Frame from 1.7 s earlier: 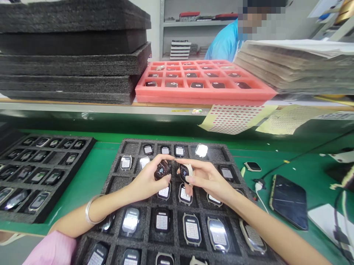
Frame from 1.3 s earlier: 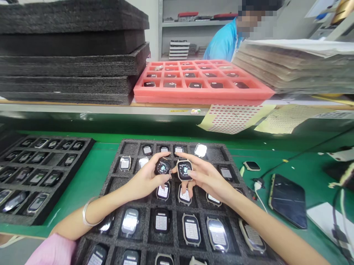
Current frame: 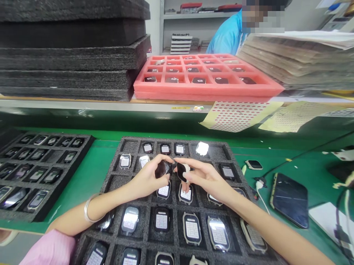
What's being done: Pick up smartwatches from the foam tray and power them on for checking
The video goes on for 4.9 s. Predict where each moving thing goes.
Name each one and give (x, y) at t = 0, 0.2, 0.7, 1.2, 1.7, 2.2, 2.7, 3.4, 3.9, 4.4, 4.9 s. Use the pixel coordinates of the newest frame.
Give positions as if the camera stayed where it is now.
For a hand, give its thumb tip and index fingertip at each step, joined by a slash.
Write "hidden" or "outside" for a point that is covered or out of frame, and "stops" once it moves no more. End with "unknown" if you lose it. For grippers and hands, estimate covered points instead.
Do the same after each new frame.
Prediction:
silver smartwatch: (183, 172) (184, 174) (184, 175) (184, 175) (185, 173) (185, 172) (185, 171) (184, 170) (188, 167) stops
left hand: (168, 175)/(173, 163) (169, 176)/(174, 164) (170, 179)/(176, 166) (171, 180)/(177, 164) (169, 178)/(172, 161) (166, 177)/(169, 165) (166, 174)/(167, 164) (168, 172)/(168, 158) (166, 166)/(171, 154) (165, 168)/(171, 154) (168, 173)/(169, 160)
right hand: (184, 175)/(174, 158) (183, 179)/(174, 160) (183, 181)/(173, 164) (183, 179)/(173, 161) (183, 178)/(174, 161) (183, 176)/(175, 162) (184, 175)/(176, 159) (186, 171)/(176, 156) (189, 163)/(179, 153) (187, 166)/(180, 153) (184, 176)/(179, 152)

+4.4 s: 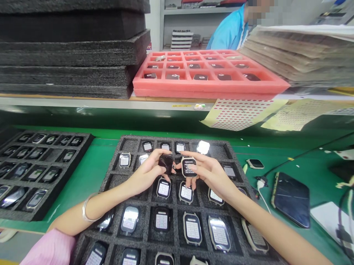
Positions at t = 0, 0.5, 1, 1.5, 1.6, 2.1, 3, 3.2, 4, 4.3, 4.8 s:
black smartwatch: (165, 163) (162, 167) (165, 170) (164, 169) (164, 169) (162, 169) (162, 168) (162, 169) (170, 167) (170, 169) (178, 183)
silver smartwatch: (189, 166) (188, 168) (187, 167) (186, 167) (187, 167) (186, 168) (185, 168) (185, 169) (187, 164) (187, 164) (179, 163)
left hand: (165, 168)/(172, 154) (168, 172)/(169, 159) (170, 176)/(172, 165) (169, 174)/(171, 166) (169, 175)/(170, 166) (168, 175)/(169, 165) (167, 173)/(169, 164) (166, 173)/(168, 165) (169, 176)/(178, 157) (172, 176)/(178, 159) (185, 201)/(185, 169)
right hand: (188, 165)/(181, 152) (185, 175)/(180, 151) (184, 171)/(179, 151) (184, 169)/(179, 150) (184, 168)/(179, 150) (182, 170)/(177, 151) (182, 170)/(177, 152) (182, 169)/(178, 151) (184, 166)/(180, 149) (184, 165)/(179, 150) (188, 183)/(171, 171)

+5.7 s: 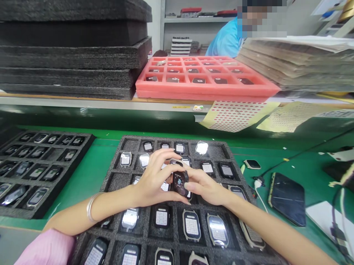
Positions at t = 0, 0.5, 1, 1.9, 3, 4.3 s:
silver smartwatch: (176, 163) (176, 163) (176, 163) (176, 163) (182, 158) (186, 160)
left hand: (188, 202)/(186, 169) (188, 204)/(186, 169) (188, 203)/(185, 169) (188, 200)/(186, 169) (184, 191)/(181, 165) (180, 186)/(185, 167)
right hand: (185, 184)/(171, 181) (185, 184)/(169, 180) (184, 183)/(170, 182) (184, 183)/(171, 182) (188, 170)/(173, 162) (184, 164)/(178, 151)

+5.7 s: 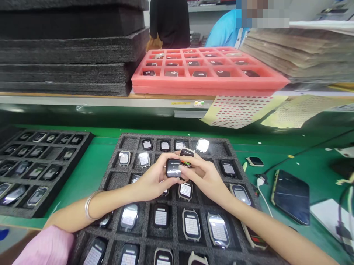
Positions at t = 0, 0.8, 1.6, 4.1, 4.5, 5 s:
black smartwatch: (174, 169) (174, 172) (167, 163) (139, 175) (171, 165) (168, 163)
silver smartwatch: (187, 156) (186, 161) (191, 162) (213, 170) (209, 168) (203, 169)
left hand: (180, 181)/(181, 159) (180, 179)/(183, 162) (169, 168)/(174, 154) (169, 213)/(162, 147) (183, 179)/(182, 151) (177, 172)/(178, 147)
right hand: (179, 168)/(174, 159) (186, 161)/(178, 152) (188, 160)/(186, 142) (211, 181)/(210, 142) (206, 167)/(201, 150) (206, 171)/(200, 149)

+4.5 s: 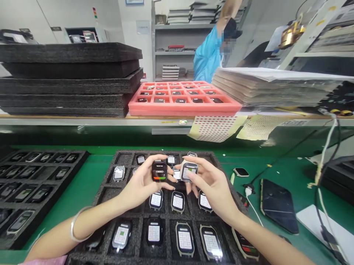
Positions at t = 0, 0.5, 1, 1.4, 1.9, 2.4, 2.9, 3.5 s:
black smartwatch: (159, 171) (157, 169) (155, 170) (154, 170) (152, 169) (154, 171) (154, 173) (155, 176)
silver smartwatch: (189, 172) (186, 173) (185, 175) (184, 178) (179, 179) (180, 180) (180, 180) (182, 184)
left hand: (169, 181)/(168, 159) (164, 177)/(165, 156) (162, 176)/(164, 155) (164, 179)/(164, 156) (161, 170)/(161, 159) (165, 178)/(163, 156) (164, 183)/(163, 158) (164, 187)/(164, 162)
right hand: (187, 171)/(183, 158) (188, 174)/(182, 157) (186, 181)/(182, 157) (188, 175)/(180, 162) (182, 185)/(176, 163) (181, 188)/(175, 162) (181, 188)/(176, 162) (183, 182)/(175, 169)

